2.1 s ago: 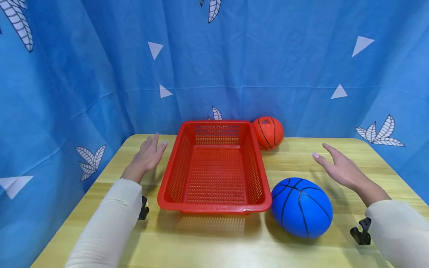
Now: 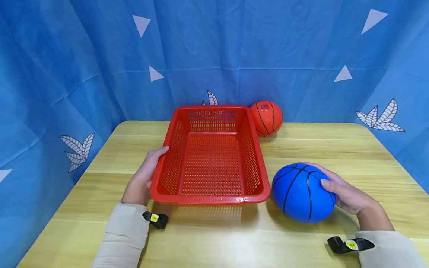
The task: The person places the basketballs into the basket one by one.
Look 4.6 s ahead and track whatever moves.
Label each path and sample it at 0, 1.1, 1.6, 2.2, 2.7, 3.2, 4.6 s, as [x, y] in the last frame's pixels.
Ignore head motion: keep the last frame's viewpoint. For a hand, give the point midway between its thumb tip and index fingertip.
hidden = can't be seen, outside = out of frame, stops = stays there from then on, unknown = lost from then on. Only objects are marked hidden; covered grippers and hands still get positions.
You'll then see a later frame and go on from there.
blue basketball: [304, 193] hidden [303, 160] [276, 153] [244, 157] [226, 171] [225, 171]

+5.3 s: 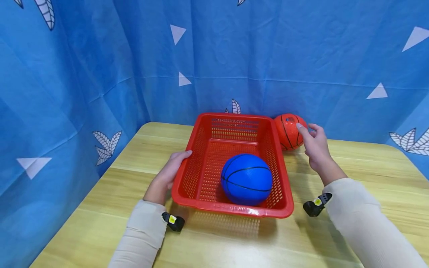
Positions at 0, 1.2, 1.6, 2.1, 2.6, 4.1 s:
small orange basketball: [290, 132] [290, 132] [290, 132] [294, 132] [299, 120] [247, 136]
right hand: [305, 123] [301, 122] [300, 123] [304, 121] [307, 108] [246, 132]

